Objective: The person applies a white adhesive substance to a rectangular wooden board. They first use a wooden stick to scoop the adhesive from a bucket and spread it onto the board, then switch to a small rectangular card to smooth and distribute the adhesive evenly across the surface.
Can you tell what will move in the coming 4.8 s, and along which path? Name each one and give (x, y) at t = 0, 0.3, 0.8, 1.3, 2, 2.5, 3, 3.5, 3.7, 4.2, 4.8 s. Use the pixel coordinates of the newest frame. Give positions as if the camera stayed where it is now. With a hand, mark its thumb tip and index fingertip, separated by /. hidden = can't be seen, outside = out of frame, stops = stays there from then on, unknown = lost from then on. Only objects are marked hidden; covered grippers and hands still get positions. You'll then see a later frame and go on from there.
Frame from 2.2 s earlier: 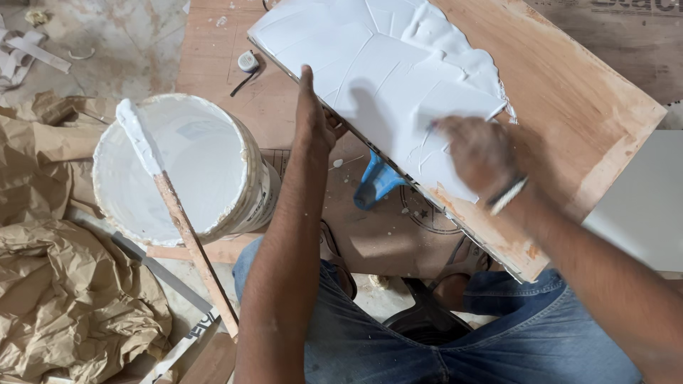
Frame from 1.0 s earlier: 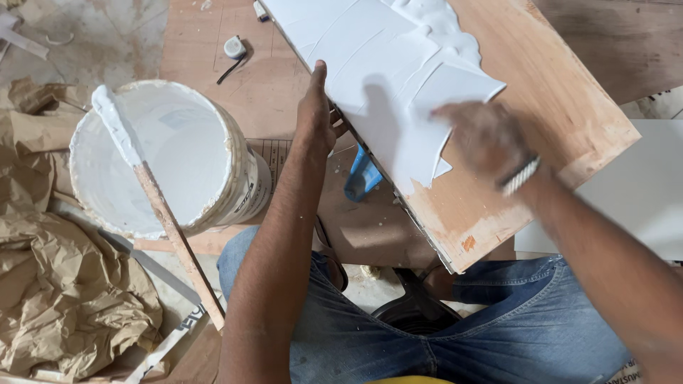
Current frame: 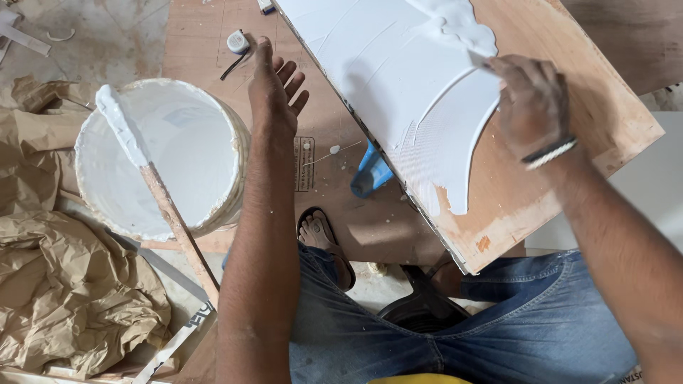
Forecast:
rectangular wooden board: (461, 85) (457, 84) (448, 80) (443, 78) (434, 78) (444, 88) (430, 89) (432, 81) stops
small rectangular spreader card: (483, 63) (397, 143) (445, 87) (463, 79) (440, 93) (446, 129) (428, 184) (373, 239) (414, 53) (389, 52) (455, 32)
left hand: (265, 46)/(277, 61) (320, 45)/(333, 63) (322, 50)/(331, 74) (324, 47)/(326, 66) (321, 40)/(323, 56) (316, 47)/(313, 61) (296, 51)/(295, 62) (267, 47)/(278, 54) (262, 46)/(275, 55) (243, 42)/(261, 52) (246, 45)/(260, 55)
right hand: (503, 86)/(493, 59) (423, 150)/(405, 139) (474, 103)/(452, 90) (480, 103)/(468, 84) (461, 107)/(444, 95) (466, 149)/(457, 127) (458, 189)/(440, 185) (404, 248)/(390, 234) (425, 83)/(419, 63) (412, 68)/(412, 66) (470, 55)/(471, 35)

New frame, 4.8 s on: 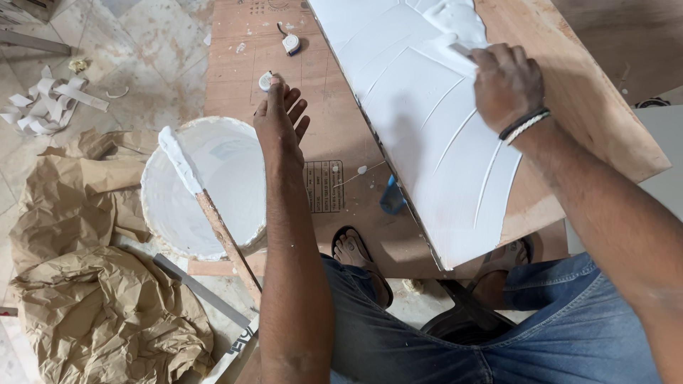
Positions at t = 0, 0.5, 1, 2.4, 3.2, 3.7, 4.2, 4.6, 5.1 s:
rectangular wooden board: (470, 87) (469, 94) (461, 79) (445, 80) (441, 71) (440, 70) (444, 74) (437, 72) (443, 75)
small rectangular spreader card: (462, 51) (440, 116) (451, 246) (430, 115) (427, 104) (441, 56) (468, 171) (463, 198) (419, 87)
left hand: (276, 84)/(287, 91) (358, 105)/(359, 122) (351, 78)/(354, 101) (343, 106)/(340, 138) (329, 103)/(320, 141) (334, 100)/(328, 138) (332, 99)/(321, 125) (333, 97)/(316, 119) (329, 94)/(316, 115)
right hand: (479, 69)/(478, 52) (472, 123)/(453, 111) (485, 245)/(457, 231) (454, 121)/(442, 116) (453, 108)/(434, 105) (463, 66)/(452, 54) (504, 169)/(485, 169) (488, 197)/(471, 190) (443, 104)/(424, 93)

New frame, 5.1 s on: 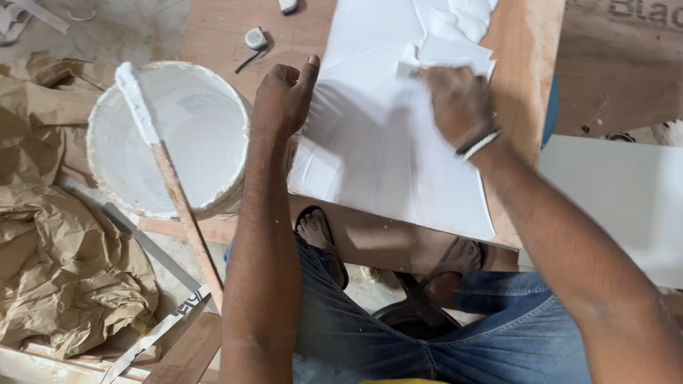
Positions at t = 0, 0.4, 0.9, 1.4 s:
small rectangular spreader card: (410, 70) (437, 23) (397, 50) (323, 124)
left hand: (312, 60)/(297, 82) (299, 54)/(288, 77) (177, 43)/(198, 54) (106, 58)/(133, 65)
right hand: (431, 93)/(414, 78) (447, 48)/(448, 31) (402, 70)/(401, 49) (350, 154)/(337, 129)

